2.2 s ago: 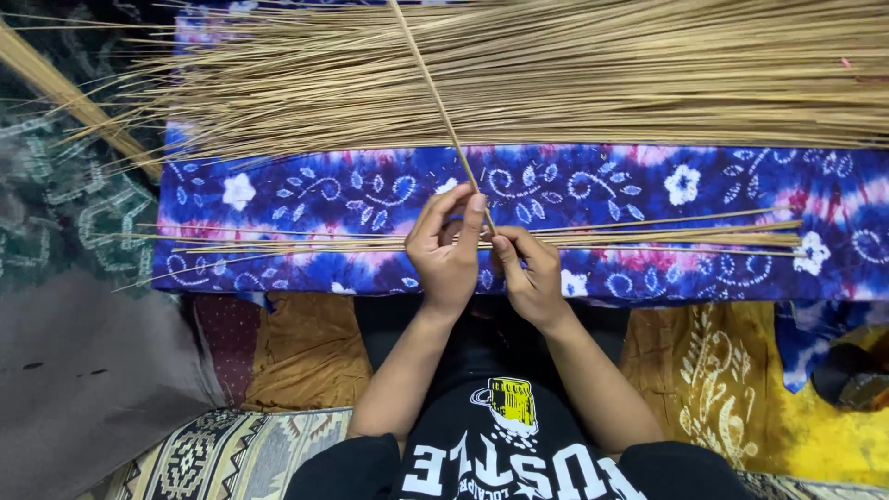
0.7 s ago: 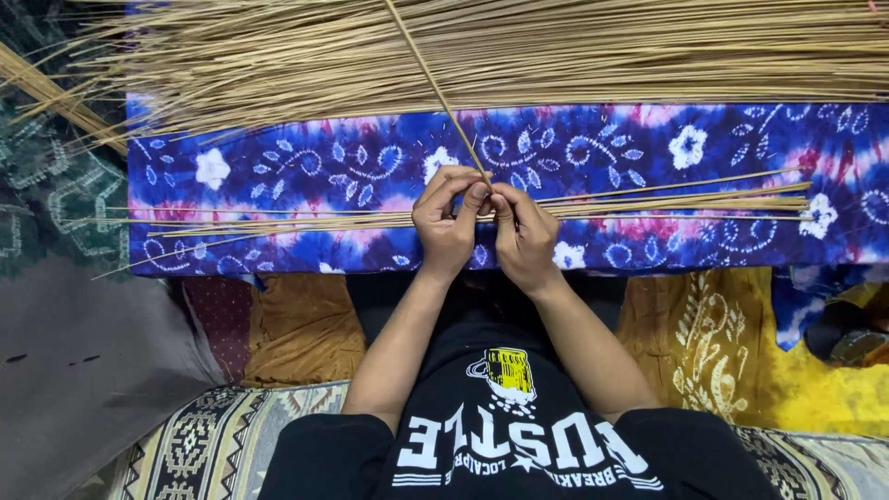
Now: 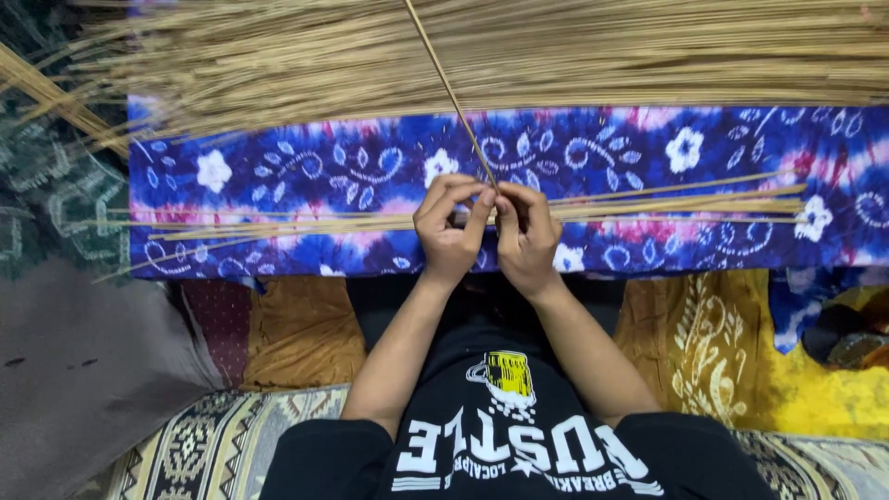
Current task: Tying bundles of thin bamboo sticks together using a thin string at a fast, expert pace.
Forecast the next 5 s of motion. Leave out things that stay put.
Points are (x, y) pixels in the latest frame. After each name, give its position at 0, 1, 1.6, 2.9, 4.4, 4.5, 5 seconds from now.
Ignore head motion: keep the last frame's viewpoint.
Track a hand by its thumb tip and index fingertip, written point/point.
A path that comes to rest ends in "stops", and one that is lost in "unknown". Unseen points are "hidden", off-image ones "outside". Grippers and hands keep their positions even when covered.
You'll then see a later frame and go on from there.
thin bamboo stick: (451, 96) (447, 52) (437, 54) (478, 106) (477, 81) (474, 78) (466, 81)
left hand: (494, 190)/(489, 184) (487, 186)/(487, 187) (484, 179)/(482, 172) (510, 194)/(508, 190) (504, 192)/(505, 185) (502, 194)/(503, 188) (495, 194)/(498, 195)
right hand: (504, 197)/(498, 184) (492, 201)/(497, 174) (495, 197)/(489, 180) (505, 211)/(501, 213) (502, 210)/(496, 214) stops

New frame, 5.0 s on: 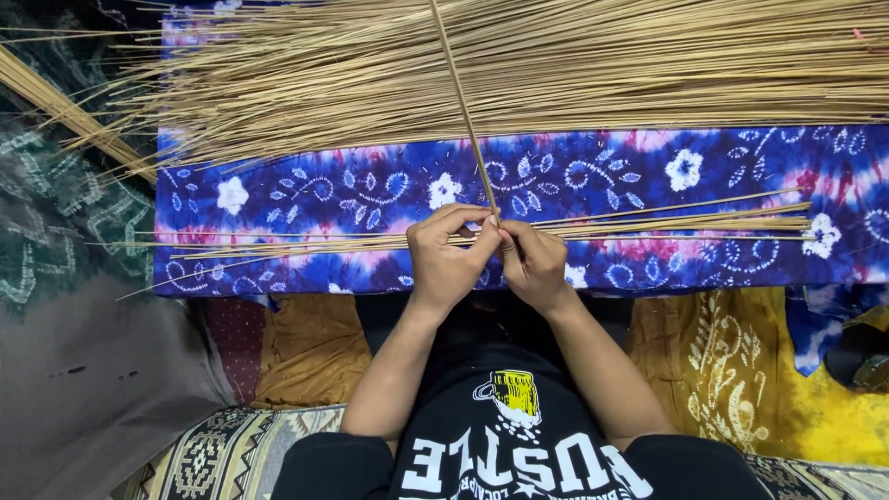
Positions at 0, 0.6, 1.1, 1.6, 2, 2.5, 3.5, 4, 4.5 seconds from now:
thin bamboo stick: (465, 111) (483, 136) (483, 137) (481, 138) (482, 138) (473, 108) (470, 90) (472, 110) (484, 123)
left hand: (495, 217)/(497, 217) (493, 215)/(498, 210) (495, 214)/(497, 208) (497, 212)/(498, 206) (492, 218)/(498, 209) (498, 215)/(498, 209) (488, 216)/(492, 213) (486, 214)/(492, 213) (491, 203)/(494, 199)

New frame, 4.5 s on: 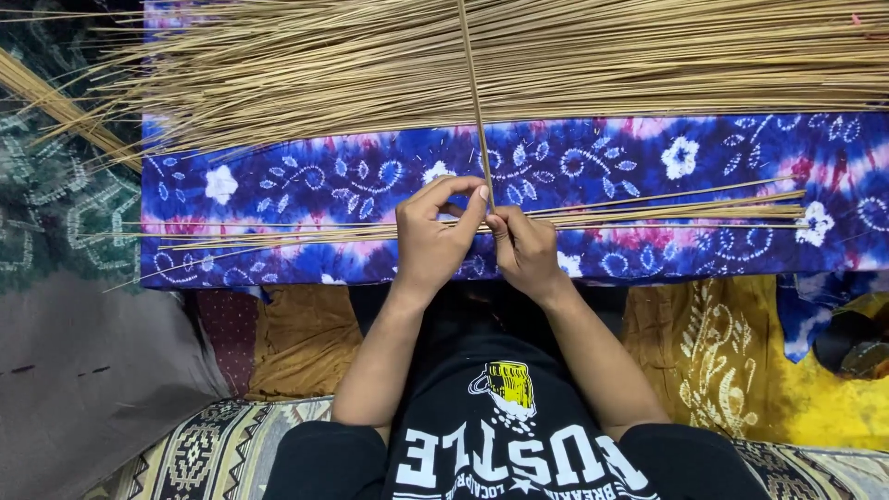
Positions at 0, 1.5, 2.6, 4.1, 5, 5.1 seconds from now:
thin bamboo stick: (478, 108) (447, 88) (441, 96) (451, 121) stops
left hand: (486, 190)/(489, 186) (482, 206)/(482, 206) (469, 199)/(472, 203) (475, 206)/(475, 211) (483, 205)/(489, 201) (483, 204)/(487, 199)

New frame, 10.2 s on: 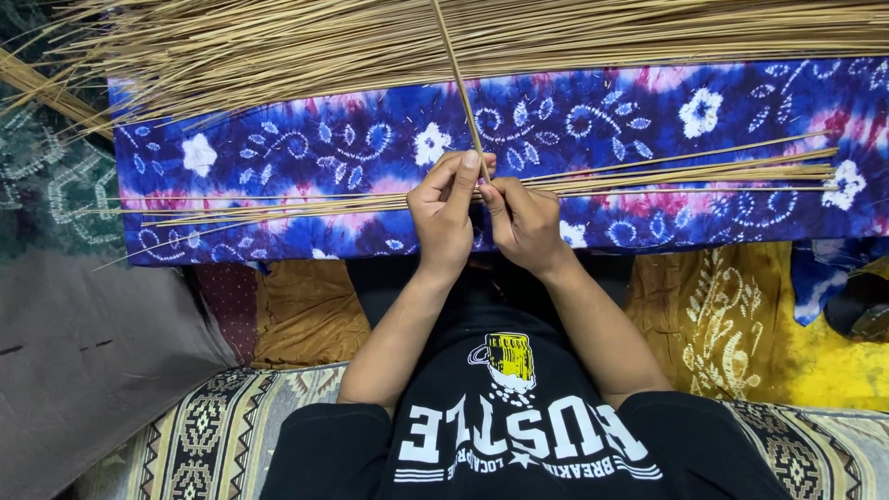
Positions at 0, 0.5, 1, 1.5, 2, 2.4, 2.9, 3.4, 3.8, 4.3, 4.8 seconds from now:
thin bamboo stick: (463, 90) (454, 87) (449, 57) (520, 17) (537, 54) (529, 72) (528, 76) (528, 75) (530, 77) (537, 66) (555, 45)
left hand: (475, 158)/(492, 158) (482, 177)/(489, 170) (471, 178)/(477, 165) (449, 151)/(467, 149) (451, 157)/(472, 146) (447, 160)/(467, 152) (451, 160)/(471, 161) (449, 163)/(468, 164) (447, 165)/(469, 154) (453, 159)/(468, 152) (453, 158)/(468, 153)
right hand: (484, 186)/(484, 202) (486, 188)/(482, 196) (484, 163)/(482, 132) (456, 122)/(454, 117) (487, 109)/(484, 106) (482, 116)/(487, 113) (482, 119)/(487, 118) (480, 120)/(483, 122) (490, 113)/(492, 113) stops

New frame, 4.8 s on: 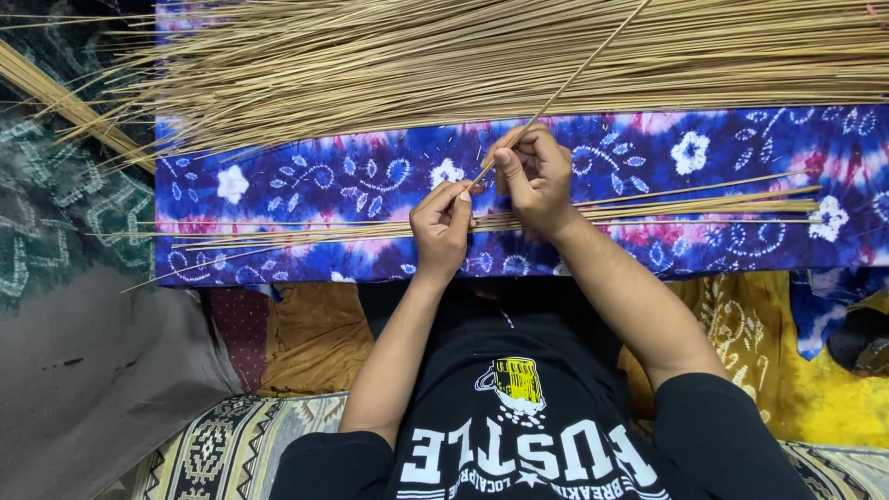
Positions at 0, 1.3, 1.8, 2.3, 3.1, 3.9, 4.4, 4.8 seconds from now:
thin bamboo stick: (556, 94) (585, 108) (594, 110) (613, 111) (615, 120) (627, 115) (594, 117) (587, 118)
left hand: (464, 191)/(478, 186) (504, 181)/(518, 179) (474, 189)/(487, 192) (486, 181)/(498, 186) (455, 199)/(472, 200) (465, 194)/(484, 194) (463, 195)/(482, 196) (452, 204)/(467, 209)
right hand: (499, 148)/(499, 147) (542, 136)/(545, 153) (573, 116)/(563, 131) (537, 143)/(536, 157) (529, 157)/(521, 166) (507, 162)/(502, 171) (485, 174)/(485, 184) (552, 132)/(549, 148)

